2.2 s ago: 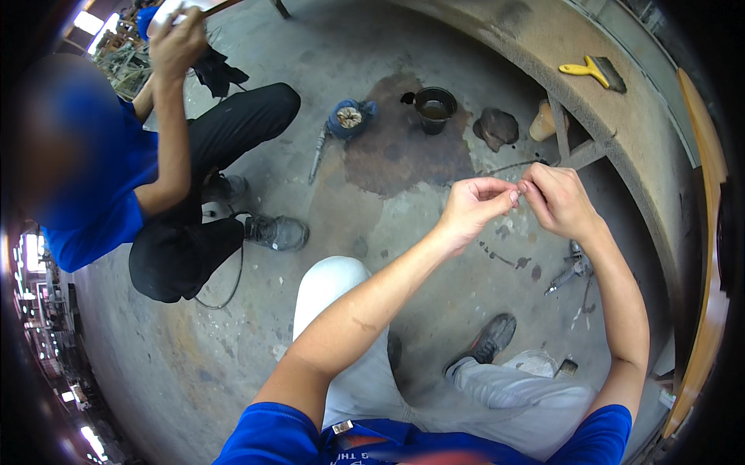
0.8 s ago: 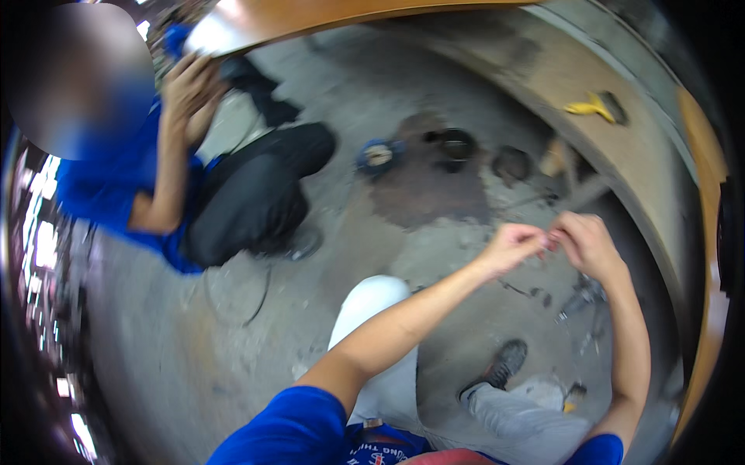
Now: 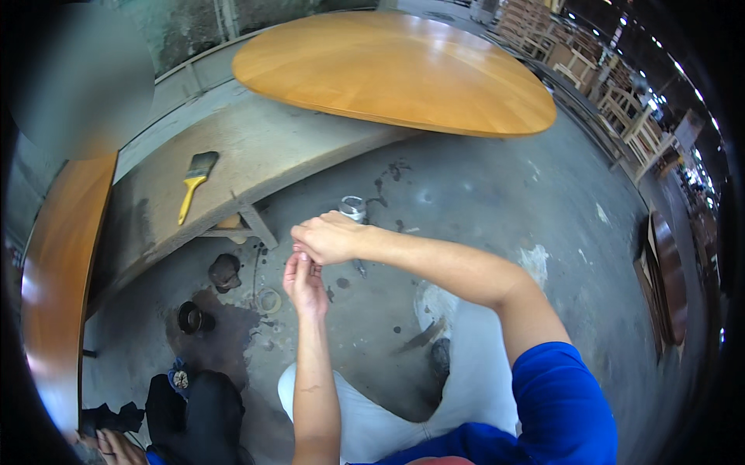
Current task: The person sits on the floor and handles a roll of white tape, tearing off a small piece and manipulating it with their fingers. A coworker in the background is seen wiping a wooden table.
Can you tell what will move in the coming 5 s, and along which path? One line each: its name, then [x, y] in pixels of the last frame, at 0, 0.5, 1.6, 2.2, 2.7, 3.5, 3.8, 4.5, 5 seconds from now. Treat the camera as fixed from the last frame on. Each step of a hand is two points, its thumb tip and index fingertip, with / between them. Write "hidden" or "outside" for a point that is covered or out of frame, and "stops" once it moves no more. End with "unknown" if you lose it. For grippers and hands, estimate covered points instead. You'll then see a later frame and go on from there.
small rolled piece of white tape: [286, 275] [311, 272] [285, 324] hidden hidden hidden hidden hidden hidden
left hand: [302, 257]/[301, 252] [307, 273]/[304, 273] [293, 330]/[282, 327] [313, 313]/[308, 317] [308, 346]/[301, 347] [298, 384]/[296, 385] [291, 385]/[286, 386] [300, 348]/[295, 349] [301, 366]/[297, 363]
right hand: [301, 251]/[308, 242] [337, 195]/[333, 203] [286, 314]/[275, 317] [313, 307]/[287, 310] [302, 327]/[293, 329] [302, 365]/[304, 362] [299, 363]/[300, 360] [297, 325]/[296, 323] [304, 341]/[302, 340]

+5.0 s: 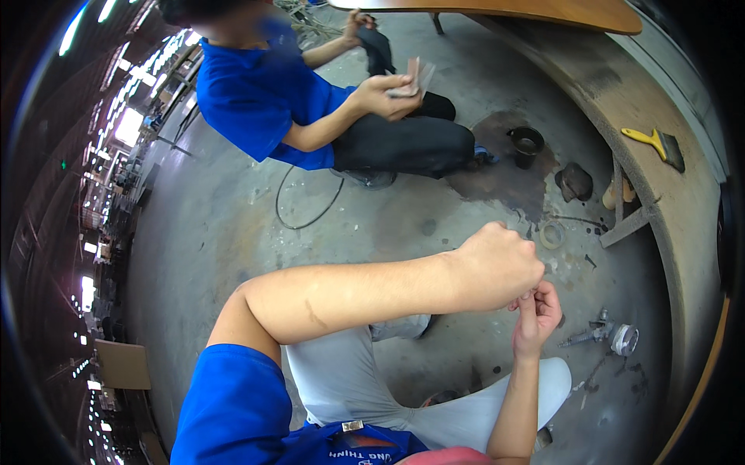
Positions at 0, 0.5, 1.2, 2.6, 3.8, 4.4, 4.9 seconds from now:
left hand: [501, 285]/[505, 281] [497, 271]/[502, 263] [528, 286]/[531, 281] [510, 285]/[510, 281] [503, 273]/[506, 263] [504, 285]/[507, 278] [498, 293]/[490, 280]
right hand: [525, 289]/[525, 285] [515, 278]/[513, 275] [551, 295]/[551, 291] [527, 297]/[531, 295] [511, 288]/[516, 283] [520, 291]/[524, 290] [512, 295]/[516, 294]

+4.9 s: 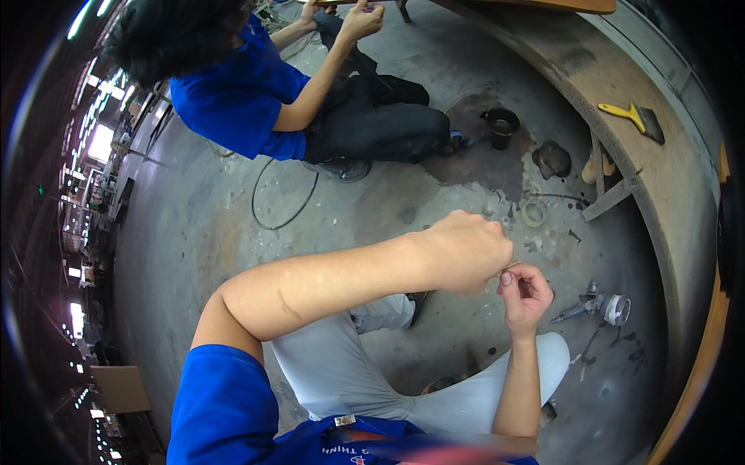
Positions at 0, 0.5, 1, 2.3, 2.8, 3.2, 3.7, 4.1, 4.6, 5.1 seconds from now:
small rolled piece of white tape: [510, 266] [530, 270] [575, 324] [587, 308] [570, 321] [603, 326] [589, 339] [578, 348] [564, 360] hidden
left hand: [488, 275]/[478, 263] [492, 275]/[494, 267] [565, 317]/[570, 313] [573, 311]/[584, 311] [560, 317]/[564, 306] [573, 331]/[580, 323] [567, 350]/[572, 343] [564, 350]/[568, 346] [554, 355]/[562, 347] [556, 362]/[567, 352]
right hand: [502, 276]/[506, 275] [541, 277]/[539, 274] [674, 371]/[693, 344] unknown

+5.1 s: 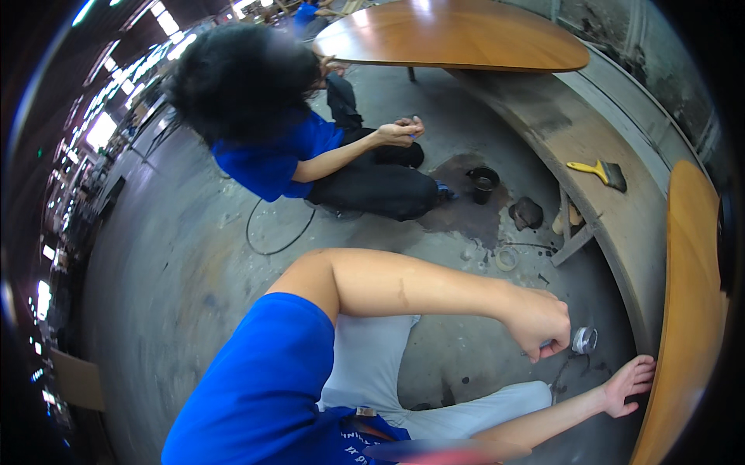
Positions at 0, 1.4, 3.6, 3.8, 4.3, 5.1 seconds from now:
left hand: [528, 360]/[537, 351] [537, 346]/[539, 344] [523, 355]/[524, 346] [519, 349]/[522, 339] [517, 349]/[518, 338] [517, 341]/[518, 333]
right hand: [639, 407]/[659, 386] [653, 374]/[642, 369] [649, 379]/[668, 347] [649, 375]/[668, 344] [649, 375]/[667, 343] [642, 326]/[646, 321]

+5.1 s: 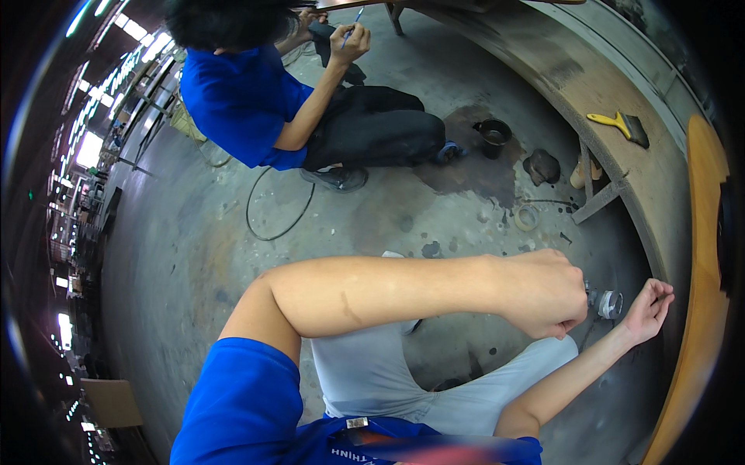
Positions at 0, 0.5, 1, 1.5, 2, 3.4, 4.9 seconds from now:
left hand: [555, 334]/[555, 324] [553, 346]/[555, 333] [557, 354]/[561, 341] [551, 348]/[552, 333] [557, 353]/[560, 341] [549, 361]/[560, 348] [583, 265]/[571, 259]
right hand: [669, 299]/[673, 294] [667, 307]/[668, 303] [664, 302]/[665, 299] [668, 343]/[679, 322] [668, 359]/[682, 341] [662, 372]/[674, 351] [586, 265]/[589, 264]

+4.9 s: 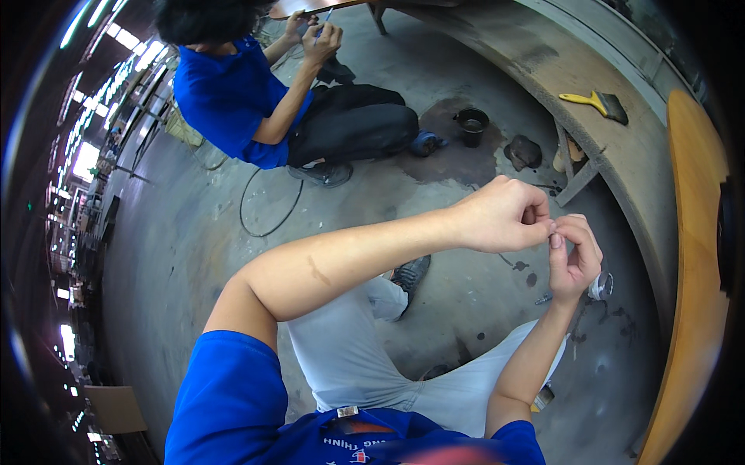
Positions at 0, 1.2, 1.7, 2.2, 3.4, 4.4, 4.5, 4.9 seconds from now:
small rolled piece of white tape: [552, 228] hidden hidden [508, 209] [524, 211] [521, 203] stops
left hand: [547, 231]/[537, 227] [539, 217]/[531, 213] [527, 211]/[522, 206] [493, 211]/[493, 202] [510, 217]/[507, 210] [497, 208]/[492, 201] [498, 205]/[493, 197] [500, 203]/[496, 195]
right hand: [553, 232]/[556, 230] [568, 220]/[549, 221] [553, 219]/[553, 208] [513, 213]/[517, 204] [522, 219]/[535, 209] [518, 216]/[528, 200] [524, 218]/[532, 198] [531, 216]/[535, 197]

